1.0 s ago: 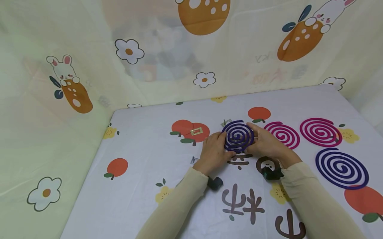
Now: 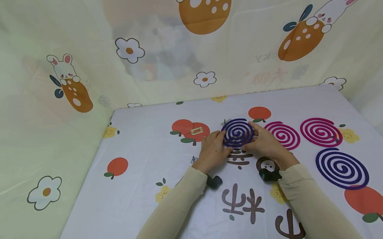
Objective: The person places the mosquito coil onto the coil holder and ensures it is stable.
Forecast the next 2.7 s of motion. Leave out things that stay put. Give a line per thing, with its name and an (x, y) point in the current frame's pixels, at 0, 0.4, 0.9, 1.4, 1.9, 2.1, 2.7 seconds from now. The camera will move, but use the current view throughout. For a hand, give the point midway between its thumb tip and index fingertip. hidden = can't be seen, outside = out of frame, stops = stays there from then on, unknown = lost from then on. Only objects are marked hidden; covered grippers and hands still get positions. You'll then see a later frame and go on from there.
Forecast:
left hand: (233, 138) (233, 139) (233, 139) (234, 135) (219, 127) (208, 126) (197, 129)
right hand: (249, 134) (249, 134) (250, 135) (254, 129) (266, 119) (275, 118) (290, 118)

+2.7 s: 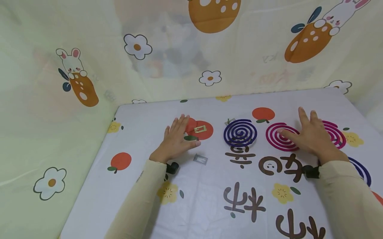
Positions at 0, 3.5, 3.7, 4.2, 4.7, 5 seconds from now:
pink spiral mosquito coil: (284, 137) (277, 138) (279, 137) (280, 138) (281, 142) (279, 145)
silver metal coil holder: (200, 159) (209, 163) (210, 163) (214, 165) stops
left hand: (201, 128) (213, 162) (215, 163) (217, 164) (214, 170) (215, 173)
right hand: (294, 119) (290, 137) (290, 135) (289, 134) (291, 134) (291, 137)

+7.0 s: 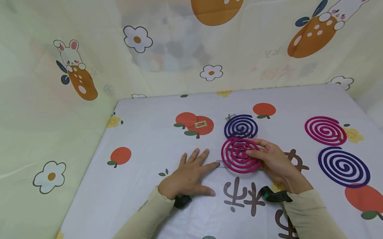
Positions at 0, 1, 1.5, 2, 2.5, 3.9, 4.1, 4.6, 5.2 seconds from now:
pink spiral mosquito coil: (241, 155) (228, 157) (226, 157) (223, 159) (223, 159) (221, 161) stops
right hand: (250, 144) (237, 146) (235, 147) (233, 147) (232, 148) (230, 150) stops

